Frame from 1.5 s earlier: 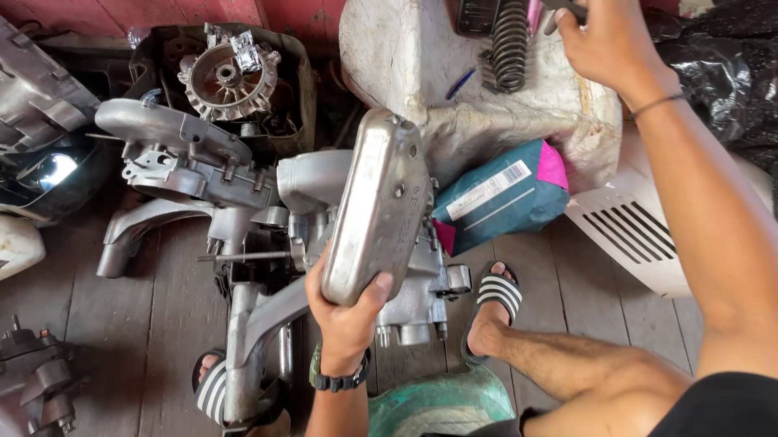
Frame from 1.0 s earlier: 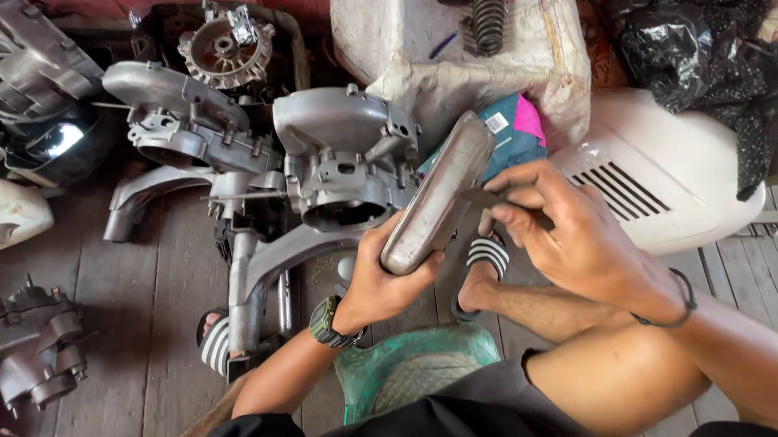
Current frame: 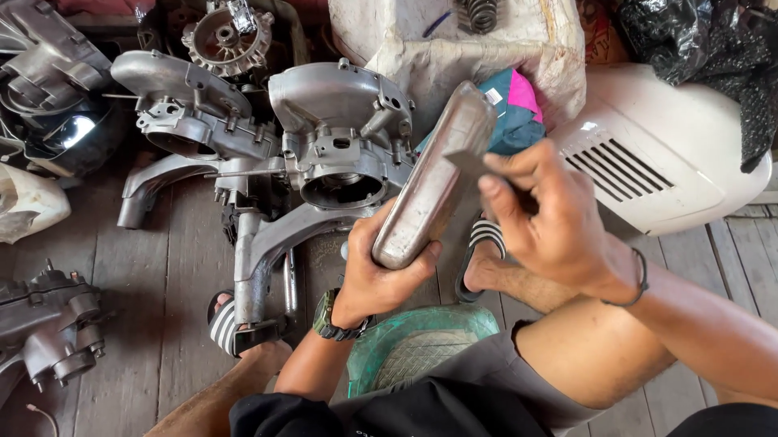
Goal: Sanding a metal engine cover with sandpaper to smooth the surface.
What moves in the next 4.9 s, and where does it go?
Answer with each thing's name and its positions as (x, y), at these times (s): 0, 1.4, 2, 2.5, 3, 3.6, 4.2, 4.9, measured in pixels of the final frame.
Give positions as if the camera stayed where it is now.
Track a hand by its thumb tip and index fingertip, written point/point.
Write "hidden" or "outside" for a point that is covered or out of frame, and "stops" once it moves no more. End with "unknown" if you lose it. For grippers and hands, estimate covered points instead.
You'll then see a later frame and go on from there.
silver metal engine cover: (435, 176) (456, 177) (456, 170) (449, 168) (453, 170) (459, 174) stops
thin dark scraper blade: (483, 172) (482, 204) (486, 207) (481, 211) (479, 209) (495, 190) (474, 225) (478, 210)
left hand: (432, 255)/(427, 203) (443, 256)/(438, 198) (438, 246)/(429, 187) (431, 243)/(425, 182) (434, 246)/(428, 186) (440, 254)/(433, 191) (455, 258)/(449, 191) (438, 249)/(446, 182)
right hand: (480, 182)/(496, 167) (472, 218)/(499, 205) (475, 213)/(503, 210) (471, 218)/(502, 216) (474, 225)/(508, 220) (491, 207)/(521, 195) (471, 236)/(484, 221) (472, 218)/(491, 210)

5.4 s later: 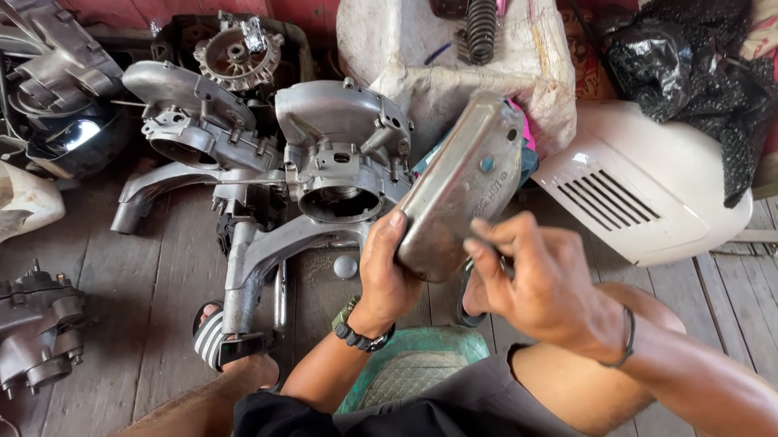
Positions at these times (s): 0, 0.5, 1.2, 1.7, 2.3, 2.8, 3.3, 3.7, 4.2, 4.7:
silver metal engine cover: (461, 187) (460, 187) (433, 179) (433, 178) (436, 183) (437, 181) (436, 174) (435, 175) (428, 175) (417, 179)
thin dark scraper blade: (473, 235) (465, 242) (482, 232) (487, 214) (462, 245) (468, 234) (463, 233) (460, 247) (456, 247) (451, 237)
left hand: (395, 218)/(428, 189) (393, 222)/(418, 195) (387, 234)/(402, 185) (395, 237)/(400, 188) (399, 226)/(398, 216) (403, 231)/(398, 217) (395, 233)/(401, 191) (403, 218)/(394, 214) (394, 222)/(389, 213) (382, 229)/(380, 220)
right hand: (468, 247)/(494, 239) (467, 254)/(484, 245) (474, 241)/(499, 236) (483, 224)/(512, 219) (468, 245)/(472, 240) (473, 236)/(480, 233) (464, 236)/(470, 228) (457, 251)/(463, 243) (456, 250)/(465, 242) (449, 244)/(460, 228)

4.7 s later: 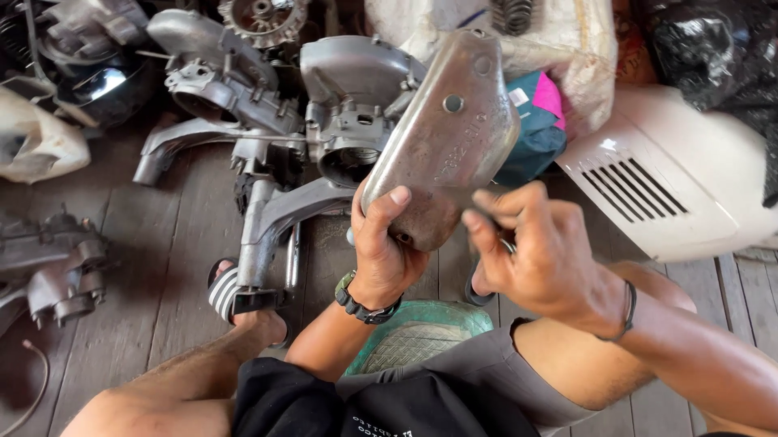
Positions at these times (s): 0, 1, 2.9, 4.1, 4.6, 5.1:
silver metal engine cover: (442, 142) (319, 171) (212, 154) outside outside (181, 129)
thin dark scraper blade: (472, 206) (379, 236) hidden hidden hidden hidden
left hand: (403, 191)/(400, 183) (281, 255)/(287, 203) (186, 254)/(183, 183) outside (1, 327)/outside (147, 229)/(170, 172)
right hand: (469, 213)/(482, 198) (380, 240)/(404, 219) (468, 20)/(489, 7) unknown

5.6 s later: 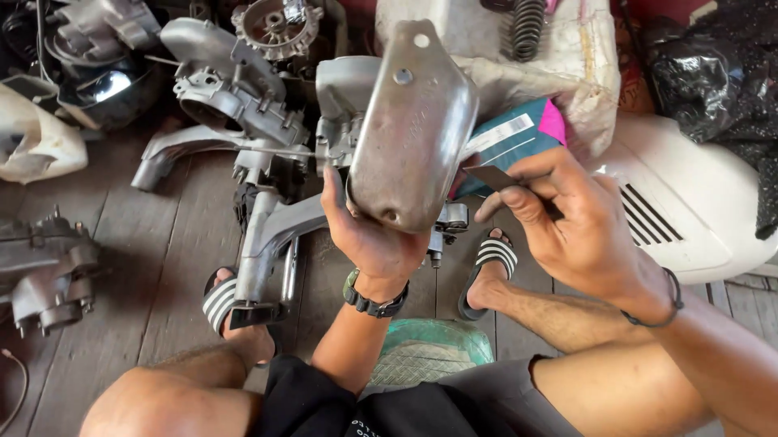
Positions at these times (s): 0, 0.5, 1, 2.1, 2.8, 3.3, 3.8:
silver metal engine cover: (411, 130) (465, 130) (444, 133) (425, 133) (414, 140) (412, 136) (405, 137)
thin dark scraper blade: (503, 183) (507, 197) (490, 210) (482, 186) (428, 239) (471, 195) (444, 216)
left hand: (326, 176)/(382, 139) (365, 167)/(416, 143) (347, 168)/(393, 145) (358, 218)/(391, 156) (350, 228)/(370, 168) (355, 234)/(371, 165) (342, 235)/(358, 170)
right hand: (501, 190)/(514, 178) (505, 207)/(526, 175) (496, 205)/(501, 186) (475, 200)/(490, 178) (450, 243)/(441, 223) (472, 198)/(488, 180) (452, 227)/(456, 201)

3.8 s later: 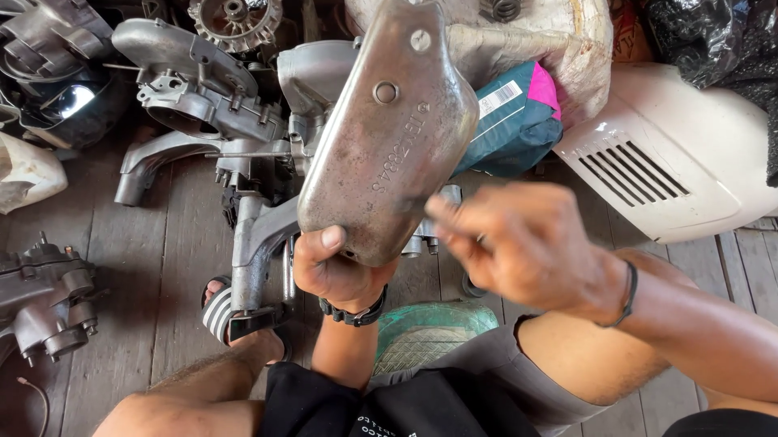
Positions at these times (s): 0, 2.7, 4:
silver metal engine cover: (387, 134) (328, 98) (429, 144)
thin dark scraper blade: (428, 212) hidden (480, 201)
left hand: (328, 236)/(341, 169) (286, 183)/(287, 133) (364, 207)/(397, 146)

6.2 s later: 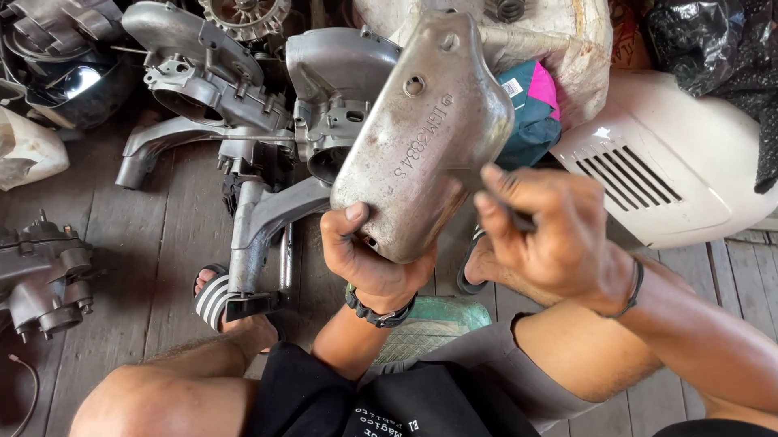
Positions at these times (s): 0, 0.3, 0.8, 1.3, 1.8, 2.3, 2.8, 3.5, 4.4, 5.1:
silver metal engine cover: (419, 138) (425, 143) (426, 140) (430, 140) (432, 139) (425, 137) (427, 138) (429, 141) (440, 142) (436, 142)
thin dark scraper blade: (480, 188) (479, 192) (481, 184) (450, 213) (495, 175) (454, 212) (501, 160) (462, 207) (464, 212) (448, 223)
left hand: (351, 212)/(377, 157) (357, 214)/(388, 146) (353, 208)/(389, 149) (355, 204)/(390, 147) (358, 206)/(393, 147) (352, 205)/(385, 144) (351, 206)/(381, 151) (349, 203)/(385, 147) (360, 210)/(395, 147) (359, 210)/(393, 147)
right hand: (474, 193)/(497, 183) (473, 199)/(495, 182) (468, 200)/(487, 179) (457, 214)/(469, 198) (485, 189)/(502, 168) (461, 209)/(470, 191) (492, 167)/(516, 149) (464, 209)/(475, 189) (468, 213)/(473, 192) (458, 219)/(469, 201)

